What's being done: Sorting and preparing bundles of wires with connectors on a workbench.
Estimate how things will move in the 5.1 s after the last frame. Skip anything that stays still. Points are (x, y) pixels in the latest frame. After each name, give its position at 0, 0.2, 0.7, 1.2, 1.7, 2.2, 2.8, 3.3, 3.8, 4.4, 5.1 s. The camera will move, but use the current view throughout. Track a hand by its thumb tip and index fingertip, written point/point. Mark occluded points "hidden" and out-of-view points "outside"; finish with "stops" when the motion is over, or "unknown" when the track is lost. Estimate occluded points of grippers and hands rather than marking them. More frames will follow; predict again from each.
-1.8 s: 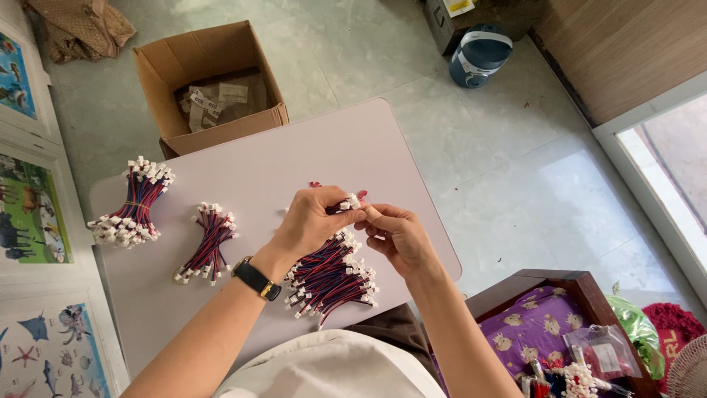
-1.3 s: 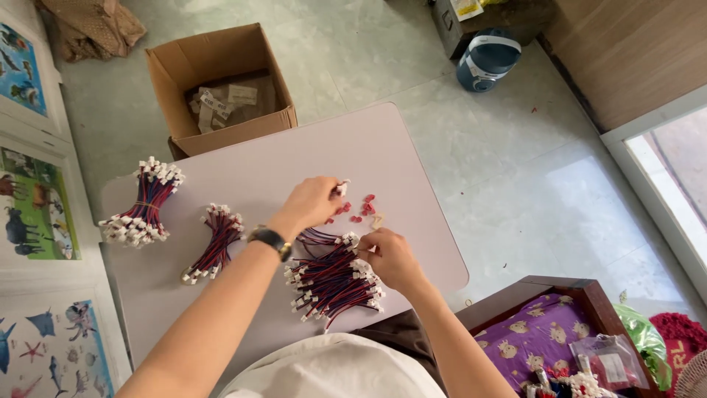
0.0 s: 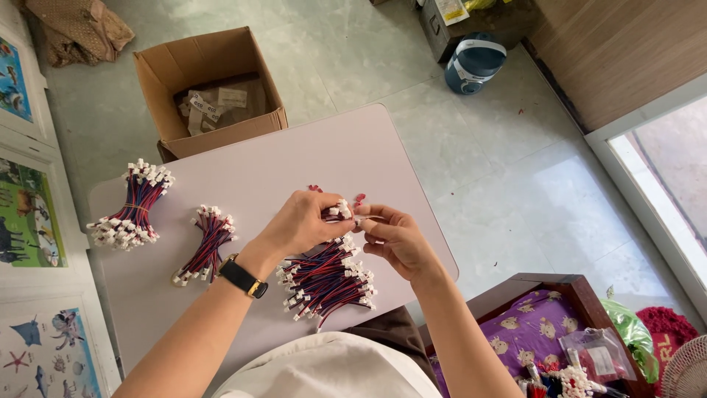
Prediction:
bunch of red and blue wires with white connectors: (335, 211) (331, 208) (336, 218) (334, 211) (344, 204) (335, 216) (318, 209) (315, 210) (317, 216) (320, 221) (332, 200)
left hand: (351, 227)/(343, 226) (350, 225)/(350, 220) (349, 226)/(352, 219) (348, 219)/(348, 219) (339, 209)/(334, 208) (347, 225)/(348, 221) (342, 220)/(340, 213) (348, 218)/(346, 213) (340, 225)/(331, 231) (341, 228)/(341, 222) (338, 209)/(339, 209)
right hand: (362, 220)/(358, 212) (359, 220)/(359, 215) (359, 217)/(356, 223) (354, 214)/(353, 223) (350, 249)/(351, 241) (358, 219)/(354, 223) (349, 228)/(345, 227) (336, 230)/(331, 234) (351, 219)/(346, 232) (350, 220)/(346, 225) (354, 247)/(362, 238)

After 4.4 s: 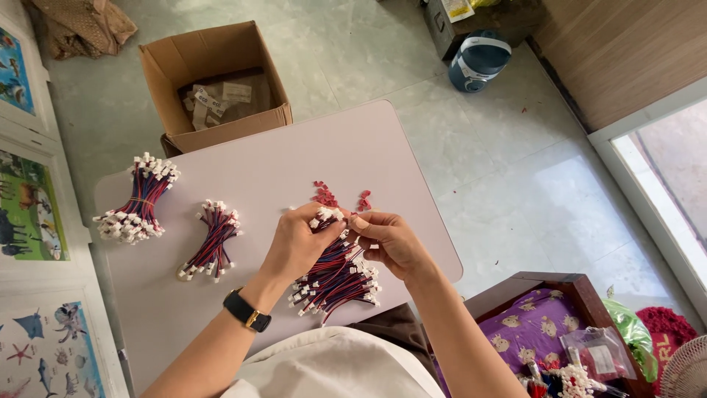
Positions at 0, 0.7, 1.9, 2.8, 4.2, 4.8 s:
bunch of red and blue wires with white connectors: (324, 219) (335, 198) (346, 208) (335, 190) (336, 203) (337, 207)
left hand: (344, 226)/(344, 220) (341, 207)/(342, 207) (358, 217)/(345, 227) (348, 198)/(349, 193) (354, 214)/(337, 223) (363, 221)/(335, 229)
right hand: (353, 219)/(349, 223) (357, 245)/(364, 237) (367, 210)/(368, 202) (362, 231)/(366, 227) (364, 212)/(360, 210) (363, 211)/(359, 219)

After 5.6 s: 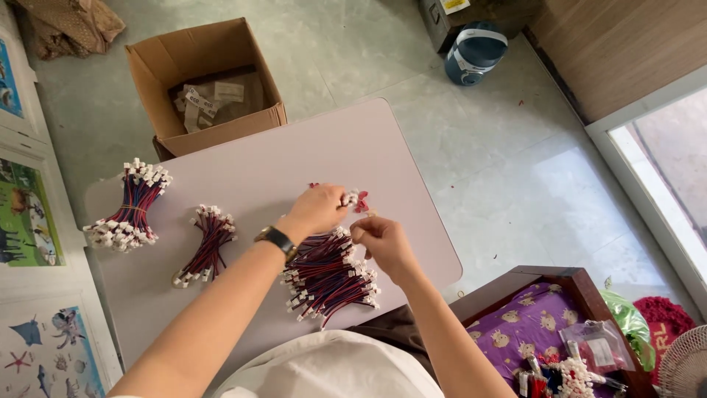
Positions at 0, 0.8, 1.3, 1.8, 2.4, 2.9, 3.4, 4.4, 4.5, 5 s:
bunch of red and blue wires with white connectors: (346, 200) (331, 217) (325, 201) (301, 185) (332, 188) (330, 193) (329, 199) (325, 205) stops
left hand: (342, 209)/(337, 208) (356, 229)/(346, 236) (353, 208)/(337, 223) (316, 197)/(305, 198) (331, 201)/(325, 203) (341, 212)/(338, 210) (351, 205)/(336, 213) (343, 214)/(335, 211) (342, 210)/(329, 214) (345, 217)/(329, 222)
right hand: (354, 233)/(353, 229) (357, 221)/(353, 224) (353, 200)/(352, 211) (342, 210)/(343, 210) (365, 227)/(359, 220) (349, 207)/(345, 210) (356, 203)/(352, 204) (352, 203)/(349, 212) stops

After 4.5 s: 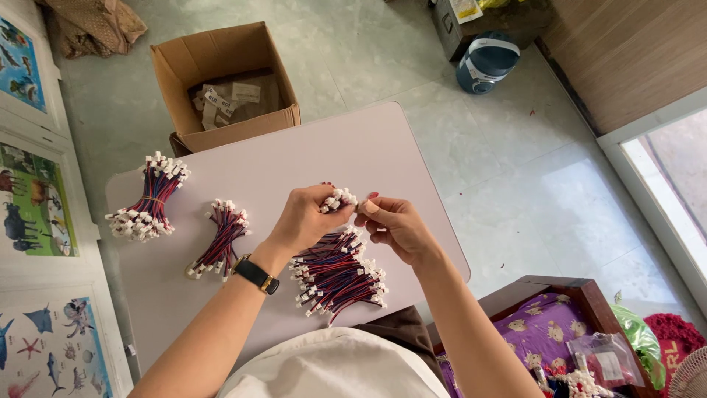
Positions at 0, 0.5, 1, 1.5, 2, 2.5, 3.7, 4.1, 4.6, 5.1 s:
bunch of red and blue wires with white connectors: (336, 201) (338, 203) (333, 201) (289, 185) (307, 198) (323, 201) (310, 193) (316, 191) (330, 202) (333, 206)
left hand: (355, 208)/(341, 211) (357, 215)/(341, 219) (357, 209)/(338, 223) (303, 191)/(300, 215) (314, 212)/(305, 211) (343, 213)/(334, 220) (313, 208)/(305, 204) (325, 201)/(315, 203) (357, 211)/(331, 225) (356, 217)/(335, 230)
right hand: (363, 201)/(360, 211) (361, 204)/(357, 208) (359, 203)/(354, 206) (339, 261)/(338, 249) (339, 233)/(339, 231) (353, 207)/(347, 209) (363, 245)/(358, 235) (353, 222)/(353, 230) (358, 206)/(354, 213) (362, 207)/(358, 214)

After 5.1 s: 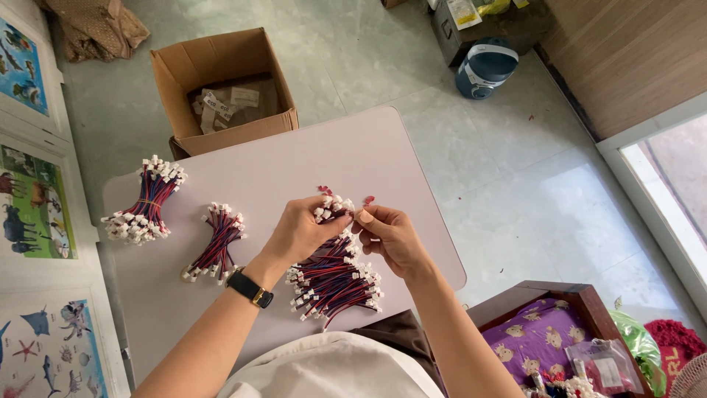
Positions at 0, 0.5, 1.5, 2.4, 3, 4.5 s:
bunch of red and blue wires with white connectors: (330, 209) (330, 205) (293, 203) (346, 207) (342, 213) (367, 210)
left hand: (353, 219)/(332, 232) (357, 210)/(342, 224) (322, 210)/(315, 219) (351, 222)/(345, 216) (359, 226)/(353, 231) (365, 230)/(360, 219)
right hand: (360, 210)/(356, 216) (357, 201)/(354, 210) (349, 263)/(352, 259) (358, 243)/(356, 237) (366, 222)/(364, 225) (363, 272)/(363, 267)

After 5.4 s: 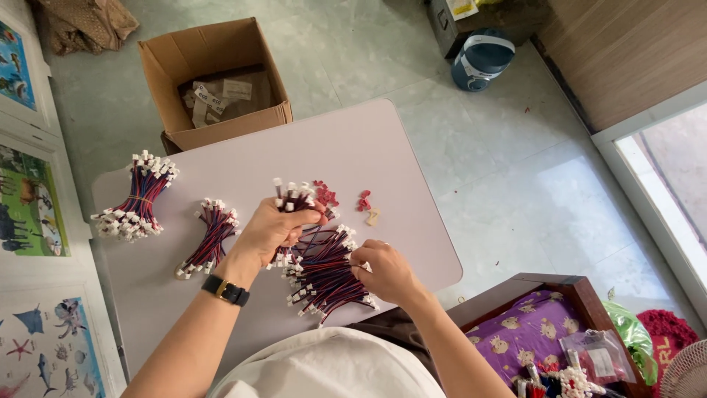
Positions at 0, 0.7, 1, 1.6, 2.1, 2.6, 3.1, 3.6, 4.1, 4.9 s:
bunch of red and blue wires with white connectors: (292, 203) (333, 225) (322, 217) (319, 222) (307, 174) (317, 174) (307, 188) (308, 196) (312, 203) (300, 186)
left hand: (324, 215)/(320, 210) (346, 240)/(339, 230) (345, 232)/(335, 237) (332, 232)/(327, 233) (315, 191)/(305, 188) (316, 186)/(312, 183) (330, 208)/(317, 209) (326, 213)/(308, 219) (321, 219)/(315, 213) (310, 198)/(305, 207)
right hand: (356, 269)/(354, 265) (350, 230)/(353, 222) (353, 224)/(349, 231) (337, 222)/(333, 229) (338, 210)/(343, 211) (344, 217)/(340, 215) (332, 202)/(329, 210) (338, 206)/(335, 203) (335, 206)/(332, 210) (339, 214)/(340, 223)

